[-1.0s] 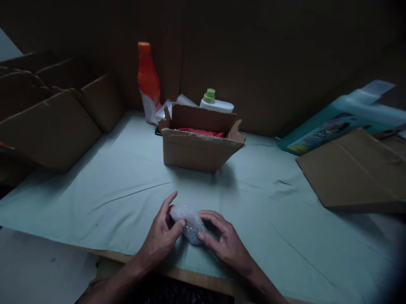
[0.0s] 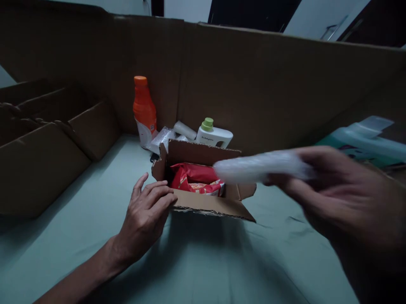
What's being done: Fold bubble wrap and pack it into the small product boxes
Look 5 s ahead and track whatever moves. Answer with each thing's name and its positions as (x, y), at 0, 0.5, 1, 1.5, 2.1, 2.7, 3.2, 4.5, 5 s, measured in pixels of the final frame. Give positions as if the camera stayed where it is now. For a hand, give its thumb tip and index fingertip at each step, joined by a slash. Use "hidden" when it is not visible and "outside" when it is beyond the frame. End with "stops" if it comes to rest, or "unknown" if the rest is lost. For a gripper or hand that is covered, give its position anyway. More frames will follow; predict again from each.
cardboard box with red packet: (202, 184) (203, 183) (203, 180) (200, 180) (231, 211) (176, 216) outside outside outside
small bubble wrap piece: (193, 215) (172, 166) (168, 173) (170, 172) (186, 200) (156, 208) (399, 296) hidden hidden
left hand: (167, 202)/(177, 201) (168, 197)/(177, 196) (168, 197)/(176, 196) (160, 196)/(151, 169) (185, 241)/(182, 211) (162, 265)/(153, 225) outside/(341, 276) outside (27, 163)/(3, 143)

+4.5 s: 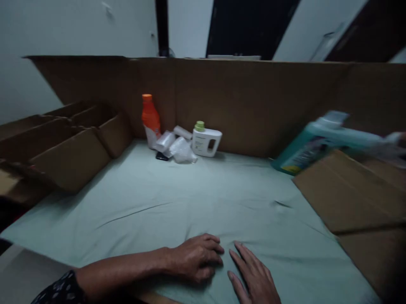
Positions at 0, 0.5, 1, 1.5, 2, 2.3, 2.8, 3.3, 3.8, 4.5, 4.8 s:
cardboard box with clear snack bag: (67, 159) (67, 159) (116, 181) (160, 194) (180, 180) (184, 186) (168, 176) (173, 171) (182, 167) (189, 158) (189, 158)
long bubble wrap strip: (182, 151) (182, 151) (182, 151) (182, 151) (182, 151) (180, 147) (225, 217) (226, 209) (224, 238) (211, 213) (186, 217)
left hand: (212, 274)/(227, 270) (81, 150)/(69, 138) (85, 194)/(91, 193) (137, 201)/(138, 191) (152, 188)/(154, 181) (152, 190)/(156, 182) (151, 192)/(149, 186) (159, 189)/(153, 182) (160, 194)/(157, 180) (169, 182)/(163, 170) (180, 234)/(182, 210)
right hand: (233, 271)/(227, 251) (168, 228)/(161, 217) (171, 228)/(167, 210) (179, 223)/(183, 197) (206, 164)/(203, 164) (186, 145)/(185, 145) (239, 223)/(237, 224) (199, 202)/(199, 180) (226, 220)/(225, 212) (214, 197)/(218, 203) (182, 222)/(173, 208)

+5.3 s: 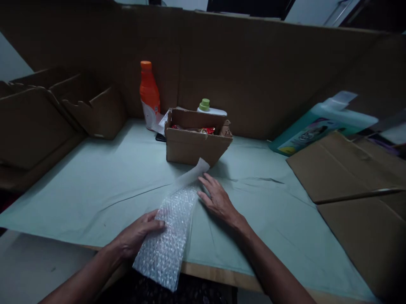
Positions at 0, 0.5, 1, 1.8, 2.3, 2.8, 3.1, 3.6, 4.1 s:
long bubble wrap strip: (170, 230) (178, 221) (183, 227) (177, 238) (175, 234) (178, 219) (180, 203) (181, 198) (179, 198)
left hand: (167, 225)/(172, 218) (179, 241)/(185, 214) (194, 254)/(190, 227) (181, 218)/(184, 195) (182, 197)/(185, 185) (163, 210)/(169, 191) (169, 213)/(169, 188) (170, 230)/(173, 209) (173, 220)/(172, 202)
right hand: (199, 191)/(196, 178) (174, 194)/(169, 183) (174, 192)/(169, 180) (173, 186)/(173, 171) outside (194, 228)/(192, 224) (196, 211)/(198, 196) (189, 224)/(184, 224) (187, 224)/(182, 217)

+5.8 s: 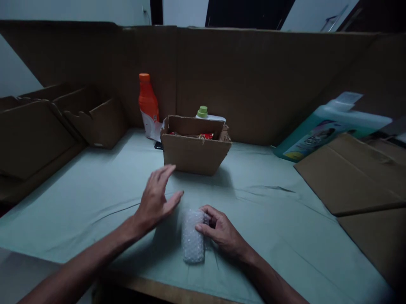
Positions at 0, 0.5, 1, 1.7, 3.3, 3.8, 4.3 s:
cardboard box with clear snack bag: (195, 147) (197, 159) (183, 189) (184, 182) (335, 180) (318, 170) (318, 170)
long bubble wrap strip: (193, 236) (223, 243) (220, 188) (209, 191) hidden hidden hidden
left hand: (178, 189)/(176, 167) (173, 163)/(178, 166) (150, 206)/(161, 207) (143, 201)/(129, 171) unknown
right hand: (194, 226)/(198, 222) (229, 239)/(226, 232) (238, 183)/(235, 175) (263, 193)/(260, 181) (314, 227)/(326, 215) (309, 224)/(303, 220) (186, 195)/(182, 187)

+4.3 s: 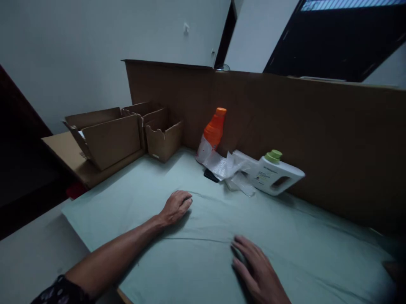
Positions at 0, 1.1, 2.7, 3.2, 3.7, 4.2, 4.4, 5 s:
cardboard box with red and white pouches: (164, 137) (164, 137) (244, 232) (229, 216) (258, 208) (263, 204) stops
wide bubble wrap sheet: (225, 166) (225, 166) hidden (355, 292) (355, 292) (309, 261) outside outside
left hand: (190, 201)/(194, 200) (159, 177)/(154, 170) (186, 207)/(188, 209) (190, 218)/(189, 211) (222, 216)/(217, 201) (214, 228)/(207, 205) (211, 255)/(205, 230) (199, 273)/(202, 266)
right hand: (238, 258)/(232, 242) (240, 176)/(235, 173) unknown

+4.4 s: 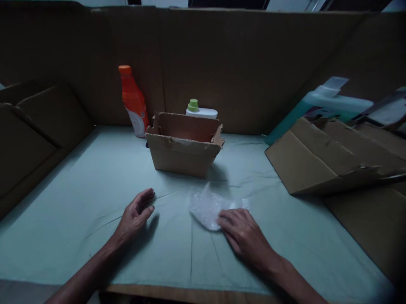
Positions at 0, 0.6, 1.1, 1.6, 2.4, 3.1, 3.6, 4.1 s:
wide bubble wrap sheet: (214, 209) (182, 231) (184, 238) (185, 238) (186, 235) (184, 223) (190, 217) (189, 214)
left hand: (156, 204)/(153, 189) (150, 221)/(154, 215) (137, 258)/(152, 235) (163, 163)/(161, 153) (153, 248)/(162, 223) (149, 249)/(155, 245) (157, 209)/(156, 215) (157, 209)/(160, 197)
right hand: (223, 221)/(213, 218) (202, 209)/(201, 207) (225, 266)/(213, 244) (202, 167)/(203, 158) (225, 230)/(216, 215) (217, 234)/(211, 233) (224, 222)/(210, 202) (217, 225)/(214, 204)

